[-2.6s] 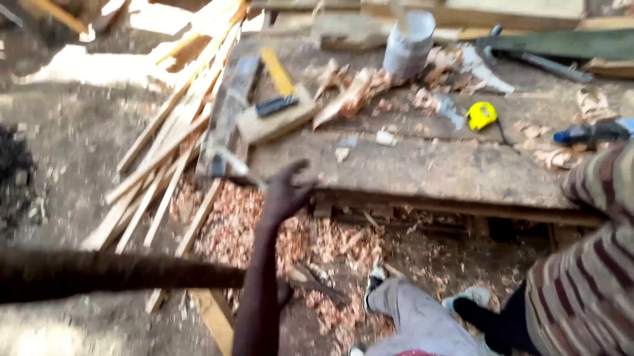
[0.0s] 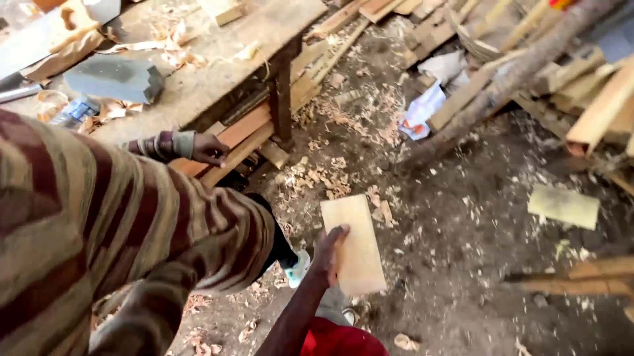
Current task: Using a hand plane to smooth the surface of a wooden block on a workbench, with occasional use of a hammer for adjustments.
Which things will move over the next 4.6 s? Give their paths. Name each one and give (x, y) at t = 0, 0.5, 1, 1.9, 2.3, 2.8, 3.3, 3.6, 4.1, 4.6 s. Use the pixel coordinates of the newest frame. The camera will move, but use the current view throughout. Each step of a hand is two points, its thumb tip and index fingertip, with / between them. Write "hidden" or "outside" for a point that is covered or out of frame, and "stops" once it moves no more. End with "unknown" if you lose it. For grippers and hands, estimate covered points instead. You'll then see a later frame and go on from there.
pale wooden block with bevelled end: (355, 244) (297, 4) outside outside outside outside stops
left hand: (352, 222)/(352, 225) (303, 1)/(282, 16) outside outside outside outside outside outside outside outside

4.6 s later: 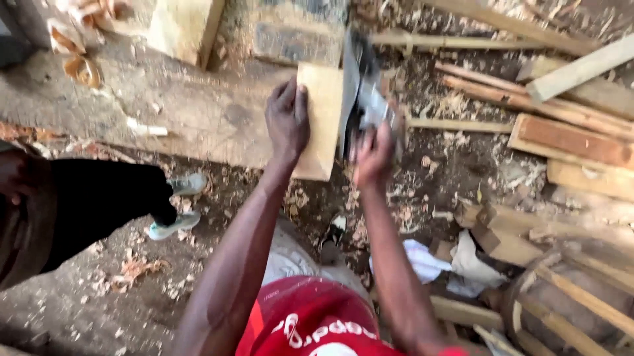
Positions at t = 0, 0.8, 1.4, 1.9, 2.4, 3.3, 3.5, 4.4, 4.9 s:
pale wooden block with bevelled end: (317, 121) (316, 118) (318, 121) (320, 117) (312, 132) (289, 94) (294, 94) (292, 92) (298, 89)
metal hand plane: (364, 97) (344, 181) (360, 116) (370, 44) (369, 234) (342, 175) (353, 152) (360, 115) (367, 78)
left hand: (304, 86)/(301, 73) (302, 88)/(295, 76) (302, 86)/(299, 76) (302, 86)/(298, 74) (345, 147)/(295, 91) (315, 130)/(306, 39) (318, 129)/(310, 37) (316, 131)/(313, 38) (320, 127)/(315, 33)
right hand: (392, 114)/(381, 105) (371, 205)/(356, 226) (389, 143)/(391, 121) (416, 51)/(386, 76) (385, 223)/(384, 228) (355, 213)/(362, 187) (365, 180)/(375, 165) (376, 147)/(387, 126) (385, 106)/(397, 83)

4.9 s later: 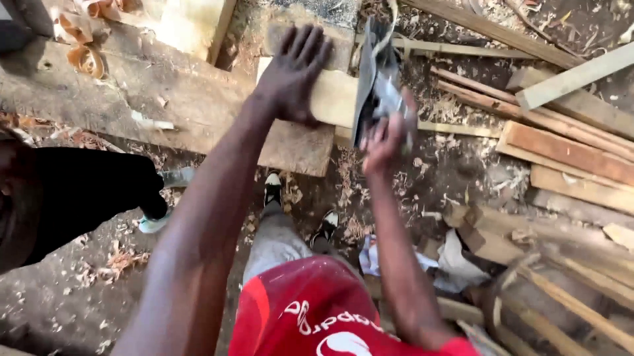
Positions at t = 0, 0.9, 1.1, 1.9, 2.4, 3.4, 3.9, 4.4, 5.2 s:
pale wooden block with bevelled end: (312, 91) (303, 92) (313, 105) (305, 93) (304, 96) (263, 123) stops
metal hand plane: (377, 84) (364, 147) (385, 86) (361, 160) (375, 133) hidden hidden hidden (325, 290)
left hand: (328, 128)/(330, 37) (325, 127)/(326, 38) (323, 128)/(326, 39) (316, 135)/(327, 42) (310, 132)/(330, 45) (366, 108)/(363, 111) (348, 144)/(351, 136) (322, 101)/(329, 98) (305, 244)/(308, 250)
right hand: (394, 113)/(405, 90) (380, 178)/(368, 188) (410, 100)/(410, 78) (375, 193)/(383, 169) (410, 156)/(382, 174) unknown

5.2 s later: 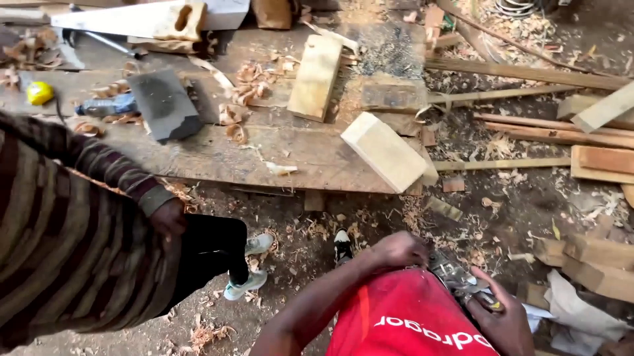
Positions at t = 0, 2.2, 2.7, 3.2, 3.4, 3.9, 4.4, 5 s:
pale wooden block with bevelled end: (384, 151) (398, 159) (400, 150) (405, 147) (403, 157) (404, 151) (399, 149) (397, 146)
metal hand plane: (466, 284) (469, 265) (456, 241) (445, 221) (441, 214) (436, 221) (436, 141) (433, 133)
left hand: (421, 260)/(425, 264) (403, 209)/(406, 173) (403, 159)/(380, 141) (387, 148)/(380, 139) (383, 157)/(380, 148) (392, 148)/(384, 136) (389, 148)/(382, 135) (387, 149)/(382, 135)
right hand: (470, 300)/(471, 267) (476, 280)/(477, 254) unknown

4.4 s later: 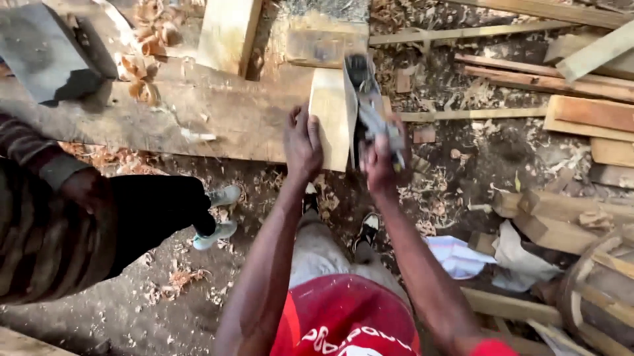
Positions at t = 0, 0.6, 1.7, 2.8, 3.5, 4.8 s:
pale wooden block with bevelled end: (330, 119) (329, 115) (330, 127) (329, 121) (320, 125) (345, 129)
metal hand plane: (368, 111) (368, 100) (369, 122) (357, 216) (415, 190) (403, 276)
left hand: (312, 120)/(308, 102) (311, 122)/(309, 103) (313, 122)/(310, 109) (306, 121)/(306, 107) (317, 137)/(305, 113) (348, 157)/(324, 117)
right hand: (375, 149)/(379, 137) (379, 142)/(384, 123) (387, 143)/(377, 160) (365, 242)/(373, 218) (421, 214)/(435, 190) (408, 283)/(417, 256)

